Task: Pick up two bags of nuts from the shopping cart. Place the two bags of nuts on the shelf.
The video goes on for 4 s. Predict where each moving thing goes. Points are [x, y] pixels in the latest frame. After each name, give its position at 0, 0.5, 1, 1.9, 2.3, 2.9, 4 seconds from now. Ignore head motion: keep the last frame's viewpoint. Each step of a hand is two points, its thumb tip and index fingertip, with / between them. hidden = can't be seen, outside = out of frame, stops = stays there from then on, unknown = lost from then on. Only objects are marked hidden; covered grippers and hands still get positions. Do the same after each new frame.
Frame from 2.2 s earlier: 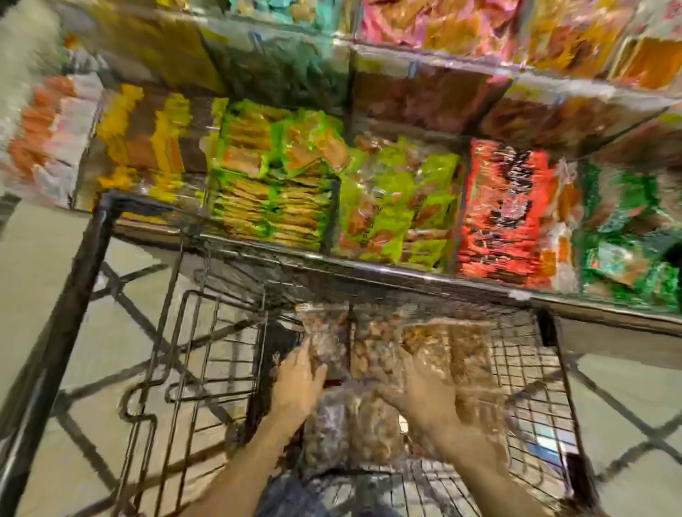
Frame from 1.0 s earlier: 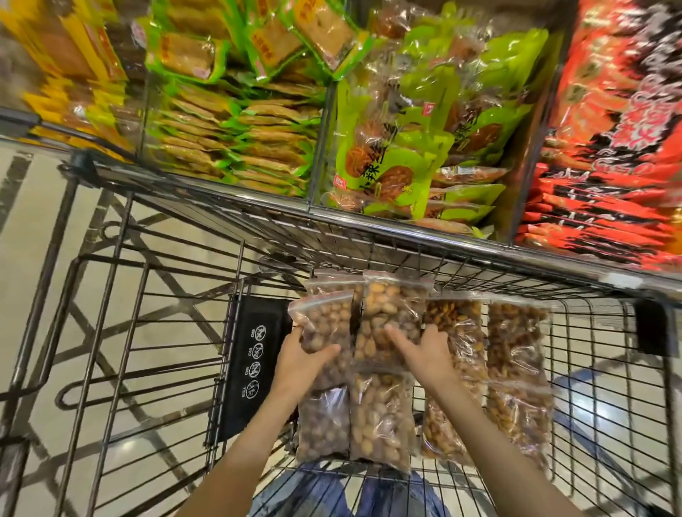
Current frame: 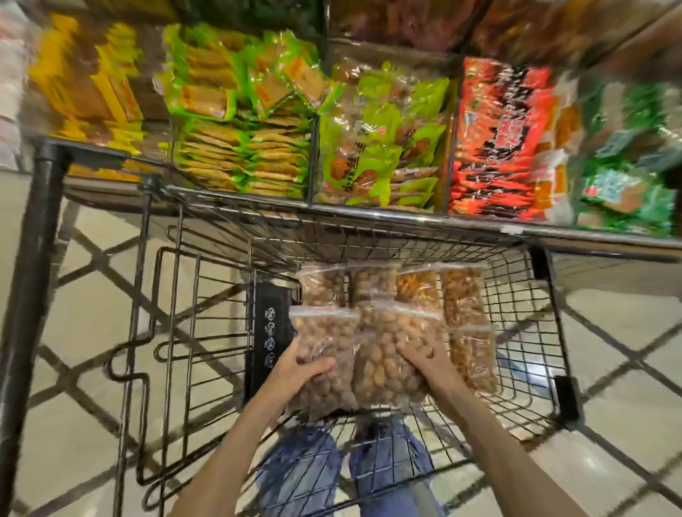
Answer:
clear bag of round dark brown nuts: [324, 360] [447, 441] outside outside outside outside outside
clear bag of oval tan nuts: [394, 355] [549, 497] outside outside outside outside outside
left hand: [342, 359]/[322, 335] [460, 445]/[443, 395] outside outside outside outside unknown
right hand: [400, 347]/[417, 330] [566, 502]/[570, 455] outside outside unknown

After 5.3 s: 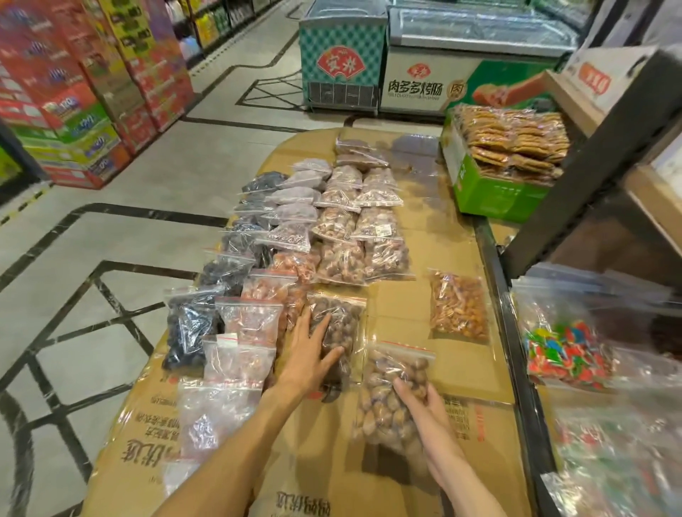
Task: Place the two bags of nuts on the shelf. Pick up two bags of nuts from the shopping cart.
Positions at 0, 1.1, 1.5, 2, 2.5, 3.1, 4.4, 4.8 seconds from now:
clear bag of oval tan nuts: [392, 399] [387, 341] [389, 344] [389, 344] [389, 344] hidden hidden hidden
left hand: [342, 346]/[328, 311] [348, 363]/[331, 323] [343, 478]/[326, 414] outside unknown
right hand: [392, 377]/[412, 368] [370, 383]/[407, 330] [377, 483]/[411, 412] outside unknown

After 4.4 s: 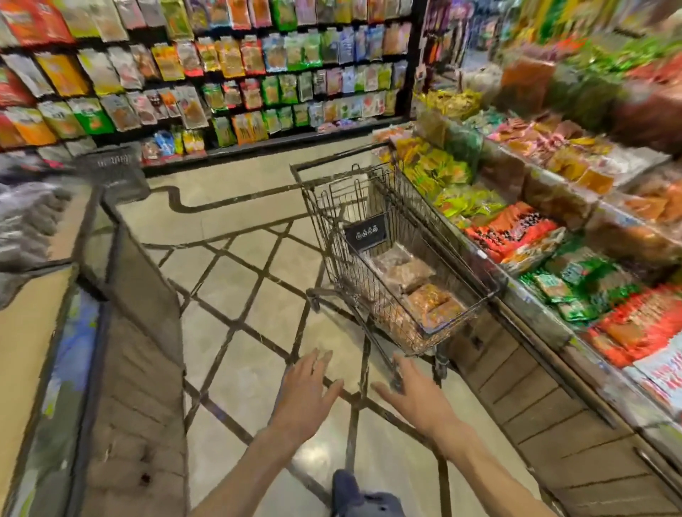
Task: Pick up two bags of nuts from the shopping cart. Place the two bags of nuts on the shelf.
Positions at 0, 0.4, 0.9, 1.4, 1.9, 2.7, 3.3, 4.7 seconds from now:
clear bag of round dark brown nuts: [392, 258] [392, 258] [392, 258] [392, 258] [392, 258] [390, 254] [383, 245] [417, 275]
clear bag of oval tan nuts: [410, 273] [410, 273] [410, 273] [410, 273] [410, 273] [410, 273] [410, 270] [412, 314]
left hand: [342, 374]/[329, 346] [332, 276]/[326, 262] [342, 219]/[346, 213] [375, 223]/[378, 221] [390, 254]/[390, 245] [390, 258]/[386, 253] [387, 248]/[381, 248] [416, 273]/[432, 278]
right hand: [372, 381]/[393, 352] [354, 281]/[377, 269] [356, 224]/[373, 229] [389, 227]/[408, 234] [399, 257]/[413, 264] [406, 259]/[417, 272] [406, 263]/[408, 264] [415, 296]/[432, 308]

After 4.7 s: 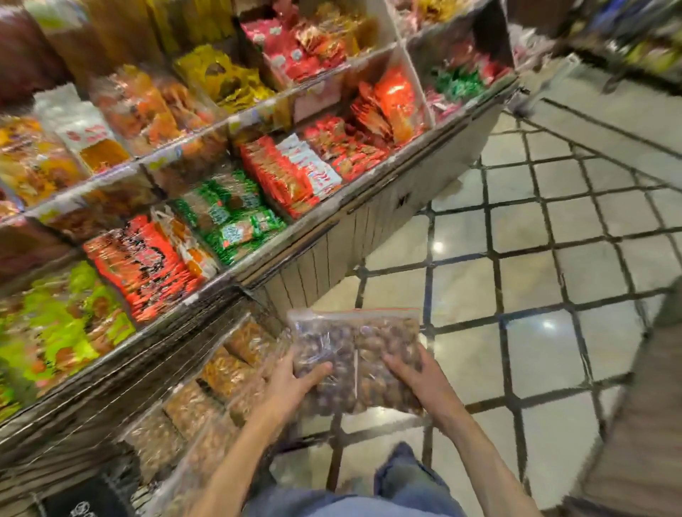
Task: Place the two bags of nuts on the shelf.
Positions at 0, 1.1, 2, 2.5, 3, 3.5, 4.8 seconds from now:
clear bag of round dark brown nuts: [324, 364] outside outside outside outside outside outside
clear bag of oval tan nuts: [387, 360] outside outside outside outside outside outside
left hand: [333, 364]/[317, 343] outside outside outside outside outside outside
right hand: [385, 356]/[389, 333] outside outside outside outside outside outside

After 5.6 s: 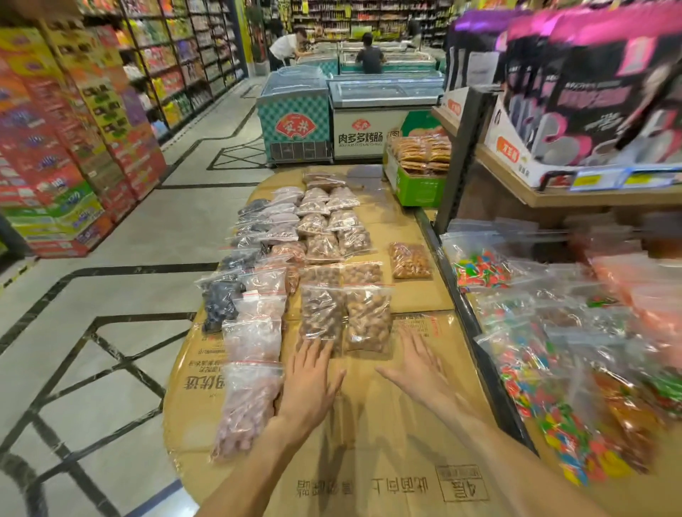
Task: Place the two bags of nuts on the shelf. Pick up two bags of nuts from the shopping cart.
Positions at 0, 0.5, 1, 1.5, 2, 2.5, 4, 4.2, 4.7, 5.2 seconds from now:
left hand: [344, 364]/[328, 339] outside/[408, 470] outside unknown
right hand: [375, 361]/[404, 321] outside/[482, 468] outside unknown

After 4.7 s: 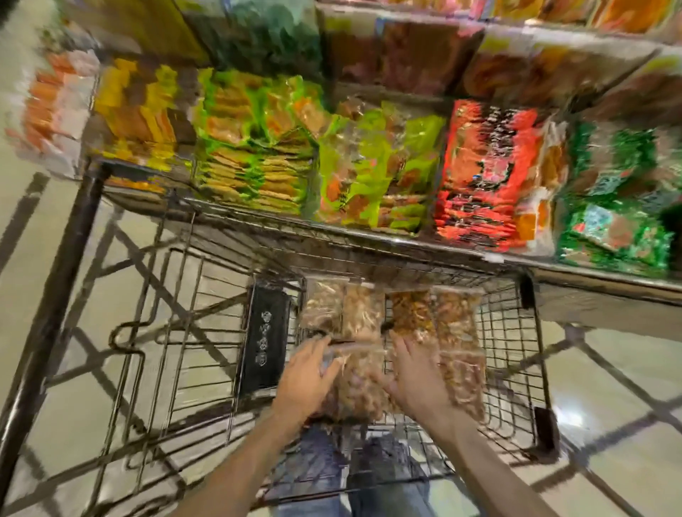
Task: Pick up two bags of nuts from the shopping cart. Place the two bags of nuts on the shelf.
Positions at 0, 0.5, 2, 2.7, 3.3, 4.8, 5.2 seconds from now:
clear bag of round dark brown nuts: [323, 306] [323, 306] [312, 318] [323, 350] [424, 433] outside outside
clear bag of oval tan nuts: [362, 313] [362, 313] [360, 310] [385, 357] [518, 512] hidden hidden
left hand: [339, 357]/[327, 335] [323, 310]/[315, 320] [321, 311]/[297, 311] [334, 334]/[311, 318] [449, 444]/[421, 368] outside unknown
right hand: [366, 365]/[392, 328] [359, 336]/[379, 309] [352, 315]/[357, 323] [381, 345]/[407, 339] [517, 510]/[538, 478] unknown

